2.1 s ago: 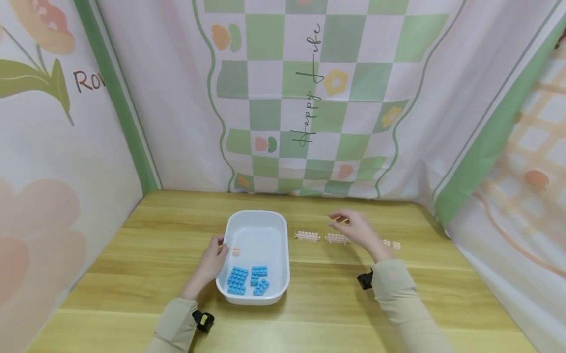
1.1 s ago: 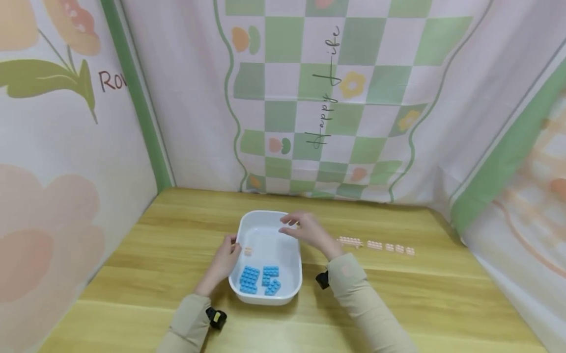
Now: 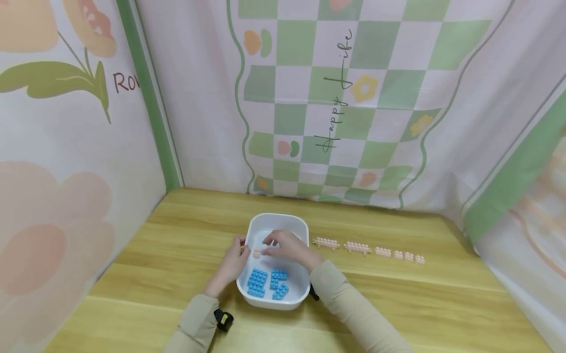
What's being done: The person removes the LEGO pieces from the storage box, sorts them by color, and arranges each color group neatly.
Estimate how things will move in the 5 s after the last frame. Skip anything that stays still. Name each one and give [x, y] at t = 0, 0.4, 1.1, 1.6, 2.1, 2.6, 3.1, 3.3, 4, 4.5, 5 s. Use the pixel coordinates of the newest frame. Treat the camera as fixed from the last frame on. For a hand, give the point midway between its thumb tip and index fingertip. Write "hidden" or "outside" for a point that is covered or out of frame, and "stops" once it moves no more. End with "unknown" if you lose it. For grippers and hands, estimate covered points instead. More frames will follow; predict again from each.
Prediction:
small pink square LEGO brick: [256, 254] [256, 254] [259, 256] [262, 256] [263, 253] [262, 247] [271, 240] [275, 238] [313, 229] [338, 230] [361, 231]
right hand: [274, 249] [273, 251] [273, 256] [274, 257] [275, 254] [274, 247] [283, 242] [288, 238] [325, 230] [351, 230] [374, 232]

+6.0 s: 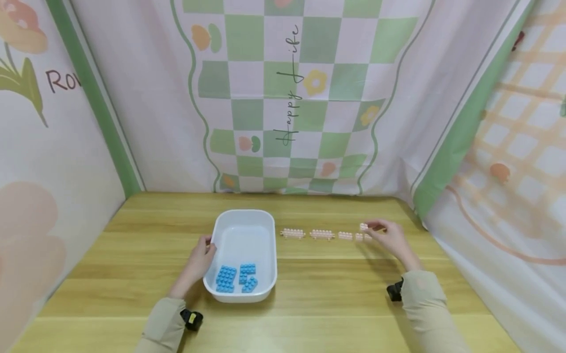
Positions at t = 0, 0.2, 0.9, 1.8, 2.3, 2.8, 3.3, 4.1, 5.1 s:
small pink square LEGO brick: [363, 227] [369, 228] [386, 234] [389, 235] [388, 236] stops
right hand: [377, 226] [382, 227] [399, 232] [401, 236] [399, 238] [399, 239] [399, 239] [401, 234] [348, 222]

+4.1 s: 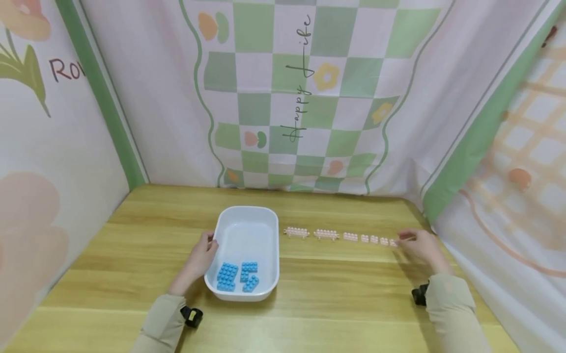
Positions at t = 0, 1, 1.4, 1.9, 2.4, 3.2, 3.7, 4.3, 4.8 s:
blue rectangular LEGO brick: [249, 267] [249, 267] [249, 267] [249, 267] [249, 267] [250, 264] [256, 237] [303, 229] [313, 237]
right hand: [409, 238] [354, 224] [312, 225] [277, 237] [261, 256] [262, 265] [269, 238] [317, 230] [327, 238]

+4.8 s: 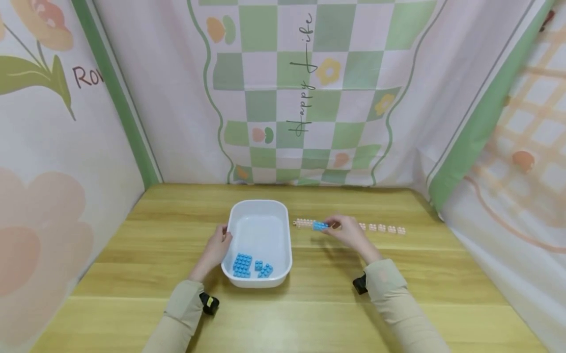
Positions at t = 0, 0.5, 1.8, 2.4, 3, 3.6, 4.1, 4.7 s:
blue rectangular LEGO brick: [321, 227] [314, 233] [303, 237] stops
right hand: [335, 227] [328, 233] [317, 238] [316, 239] [316, 236] [325, 228] [318, 220] [286, 228]

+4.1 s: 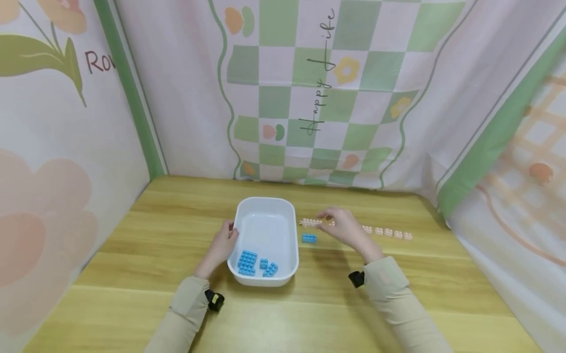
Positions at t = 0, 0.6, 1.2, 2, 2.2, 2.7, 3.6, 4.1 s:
small blue square LEGO brick: [264, 264] [264, 264] [264, 264] [264, 263] [264, 263] [262, 257] [272, 233] [294, 225]
right hand: [328, 222] [295, 229] [273, 248] [273, 264] [273, 264] [270, 259] [282, 235] [304, 227]

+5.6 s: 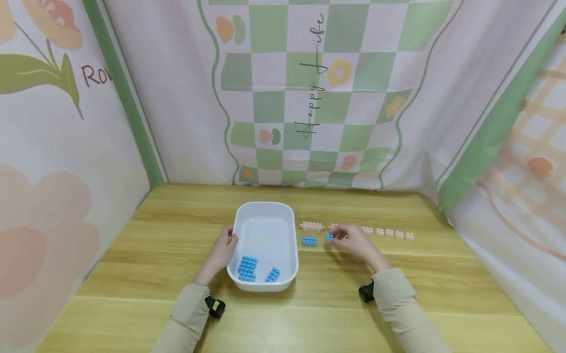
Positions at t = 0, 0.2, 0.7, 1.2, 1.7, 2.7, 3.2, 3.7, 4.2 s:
right hand: [340, 238] [340, 240] [338, 243] [336, 241] [333, 240] [339, 233] [319, 228] [293, 238] [281, 256]

